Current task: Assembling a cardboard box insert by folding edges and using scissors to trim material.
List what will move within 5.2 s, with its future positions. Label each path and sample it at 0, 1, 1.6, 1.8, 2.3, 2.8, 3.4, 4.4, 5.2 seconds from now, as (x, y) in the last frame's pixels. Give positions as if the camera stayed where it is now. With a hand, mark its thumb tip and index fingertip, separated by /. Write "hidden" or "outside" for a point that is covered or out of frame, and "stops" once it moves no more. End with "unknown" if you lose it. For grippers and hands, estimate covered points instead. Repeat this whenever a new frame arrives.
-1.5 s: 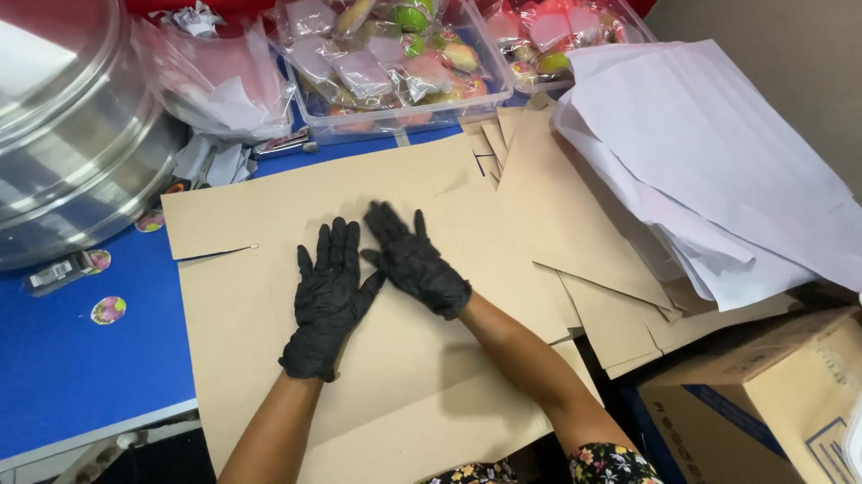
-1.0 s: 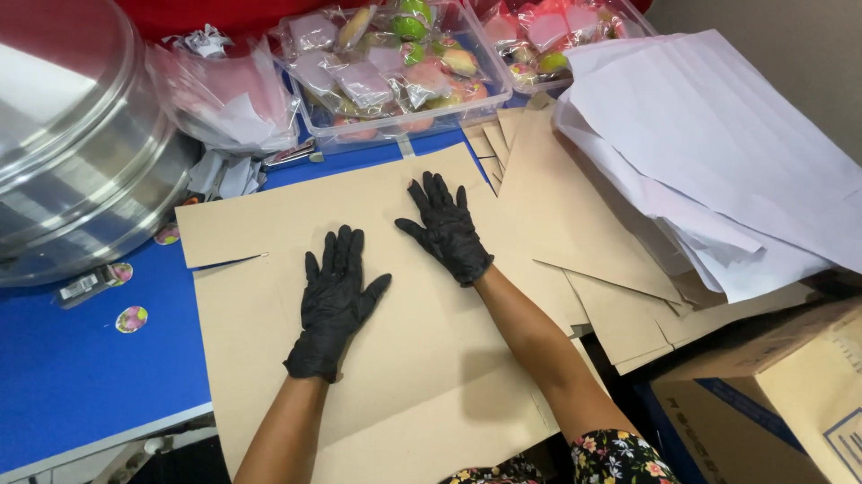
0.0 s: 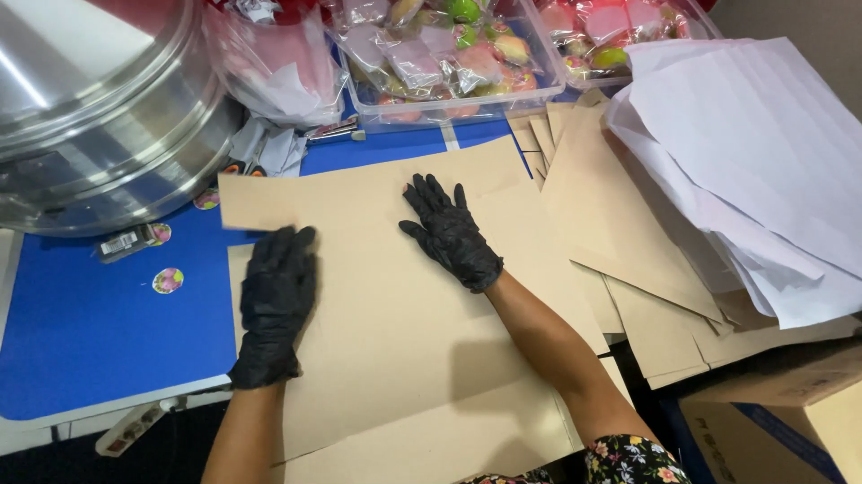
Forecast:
brown cardboard sheet with white-backed flaps: (411, 323) (400, 329) (391, 319) stops
left hand: (313, 264)/(315, 231) (379, 244)/(375, 202) (464, 218)/(465, 183) (439, 197)/(435, 186) (426, 205)/(421, 173) (409, 199)/(407, 175) (230, 215)/(210, 189) (356, 198)/(355, 193) (391, 226)/(367, 186)
right hand: (402, 225)/(403, 189) (437, 208)/(447, 172) (468, 161)/(494, 120) (426, 198)/(430, 173) (438, 187)/(437, 158) (409, 211)/(399, 180) (407, 203)/(406, 171) (392, 213)/(381, 184) (377, 228)/(371, 188)

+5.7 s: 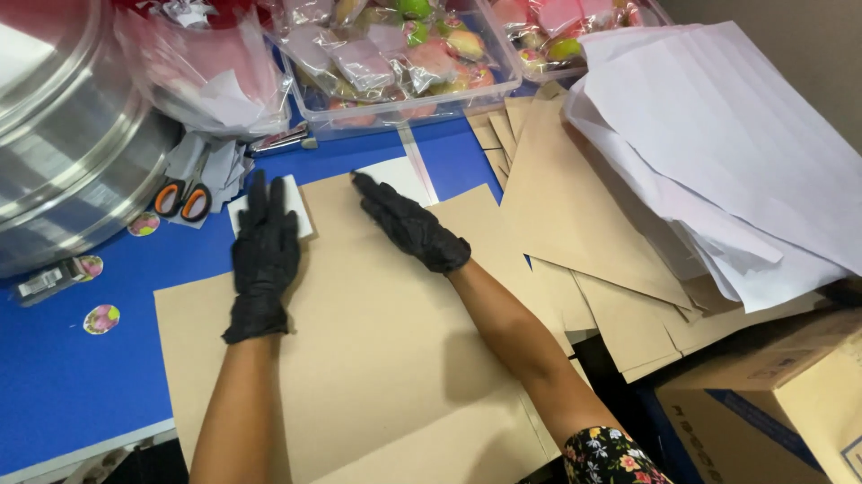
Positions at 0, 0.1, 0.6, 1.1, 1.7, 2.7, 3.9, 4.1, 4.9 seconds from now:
brown cardboard sheet with white-backed flaps: (364, 339) (361, 338) (362, 336) (357, 340) (354, 347) (371, 346) (342, 347) (353, 354) (369, 344)
left hand: (292, 218)/(280, 177) (305, 232)/(284, 191) (314, 222)/(291, 183) (313, 233)/(308, 196) (368, 231)/(359, 189) (388, 242)/(366, 192) (369, 238)/(381, 203) (382, 236)/(385, 202) (280, 230)/(258, 201)
right hand: (360, 208)/(354, 178) (377, 197)/(379, 160) (373, 197)/(375, 160) (388, 188)/(384, 155) (419, 199)/(437, 167) (367, 205)/(365, 170) (383, 281)/(352, 240) (381, 217)/(364, 187) (377, 195)/(364, 164)

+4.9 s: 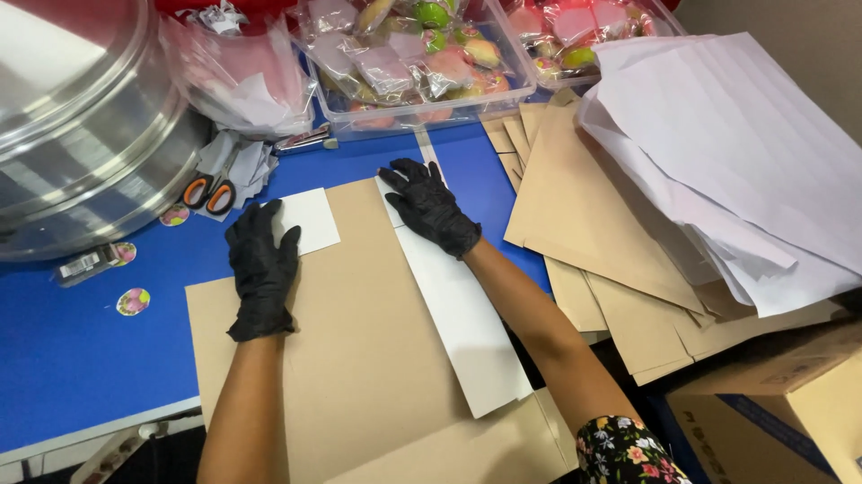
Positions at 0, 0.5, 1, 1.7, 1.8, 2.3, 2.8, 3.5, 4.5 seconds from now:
brown cardboard sheet with white-backed flaps: (377, 343) (390, 341) (388, 349) (388, 356) (388, 355) (391, 352) (391, 360) (389, 342) (405, 326)
left hand: (296, 231)/(277, 203) (297, 232)/(275, 210) (297, 238)/(262, 189) (300, 238)/(270, 188) (301, 229)/(276, 177) (285, 226)/(281, 182) (323, 312)/(332, 268) (348, 244)/(331, 209) (358, 230)/(350, 194)
right hand: (389, 200)/(377, 170) (505, 229)/(468, 158) (415, 207)/(419, 154) (418, 221)/(395, 174) (421, 219)/(395, 172) (428, 214)/(408, 182) (433, 272)/(423, 247) (391, 242)/(398, 195) (391, 209)/(415, 171)

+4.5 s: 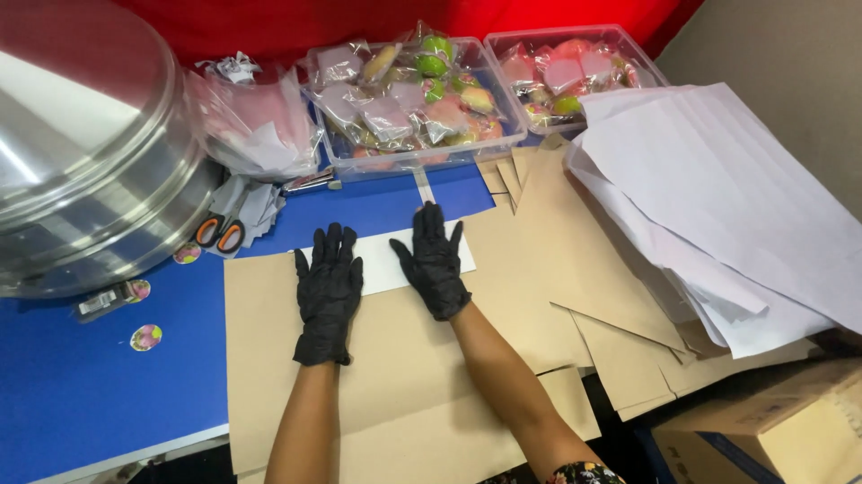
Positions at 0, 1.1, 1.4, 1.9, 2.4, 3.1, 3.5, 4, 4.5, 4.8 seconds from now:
brown cardboard sheet with white-backed flaps: (401, 356) (391, 364) (397, 365) (378, 366) (400, 375) (393, 364) (399, 367) (384, 365) (375, 362) (374, 364)
left hand: (358, 263)/(351, 230) (351, 263)/(343, 230) (351, 263)/(344, 229) (388, 268)/(386, 231) (349, 265)/(338, 229) (348, 268)/(342, 230) (350, 268)/(337, 230) (389, 266)/(388, 230) (390, 270)/(404, 235) (405, 278)/(416, 247)
right hand: (390, 244)/(412, 209) (408, 234)/(441, 204) (369, 267)/(370, 230) (403, 245)/(408, 214) (363, 259)/(366, 227) (431, 229)/(445, 202) (397, 247)/(407, 214) (405, 237)/(414, 205) (484, 251)/(496, 200) (477, 251)/(471, 231)

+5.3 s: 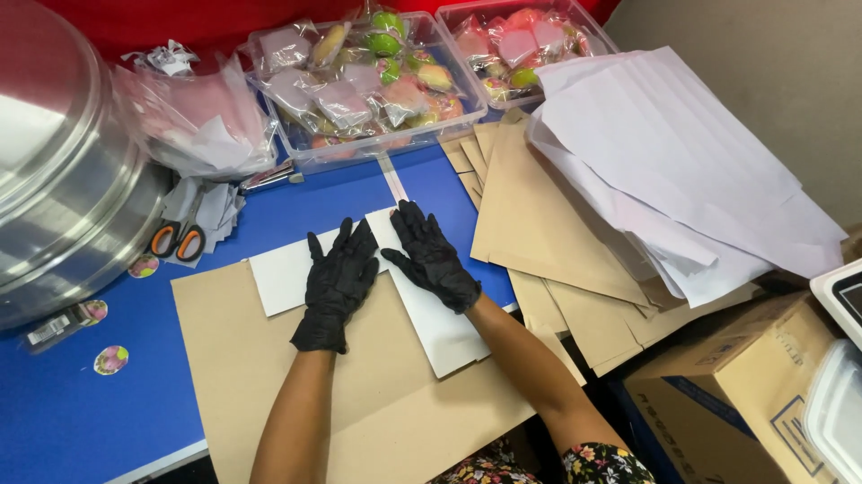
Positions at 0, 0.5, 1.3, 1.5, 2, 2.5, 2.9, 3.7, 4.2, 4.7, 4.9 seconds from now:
brown cardboard sheet with white-backed flaps: (357, 356) (356, 358) (348, 360) (347, 358) (351, 360) (339, 363) (334, 364) (334, 375) (306, 334) (365, 297) (390, 329)
left hand: (376, 262)/(381, 236) (372, 252)/(367, 222) (372, 253)/(366, 224) (323, 243)/(345, 219) (372, 258)/(364, 222) (380, 265)/(378, 228) (381, 263)/(378, 226) (385, 271)/(372, 229) (333, 250)/(305, 195) (266, 254)/(210, 200) (279, 287)/(211, 256)
right hand: (384, 254)/(388, 212) (386, 304)/(374, 269) (374, 240)/(365, 210) (363, 288)/(353, 255) (382, 238)/(381, 207) (391, 272)/(379, 252) (367, 365)/(354, 328) (409, 300)/(425, 248) (425, 296)/(426, 270) (361, 191)/(360, 151) (330, 264)/(322, 233)

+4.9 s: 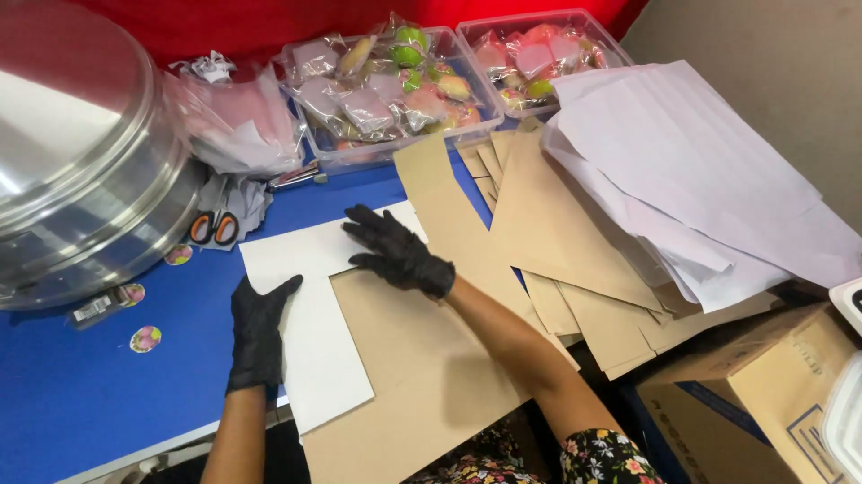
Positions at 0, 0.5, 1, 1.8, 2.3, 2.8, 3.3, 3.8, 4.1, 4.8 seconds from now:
brown cardboard sheet with white-backed flaps: (404, 323) (397, 325) (387, 330) (392, 326) (403, 322) (405, 324) (408, 326) (404, 323) (404, 325) (411, 318)
orange and black scissors: (217, 216) (217, 216) (217, 216) (217, 216) (217, 216) (203, 225) (197, 239) (444, 236) (445, 243) (444, 231)
left hand: (301, 277)/(240, 246) (355, 267)/(353, 233) (382, 259)/(372, 229) (392, 258)/(386, 223) (408, 253)/(391, 214) unknown
right hand: (349, 257)/(342, 228) (355, 284)/(350, 255) (395, 255)/(403, 218) (395, 243)/(397, 207) (358, 218)/(348, 198) (219, 244)/(206, 232) (205, 263)/(216, 239) (454, 253)/(453, 232) (451, 261)/(456, 246) (446, 231)/(445, 247)

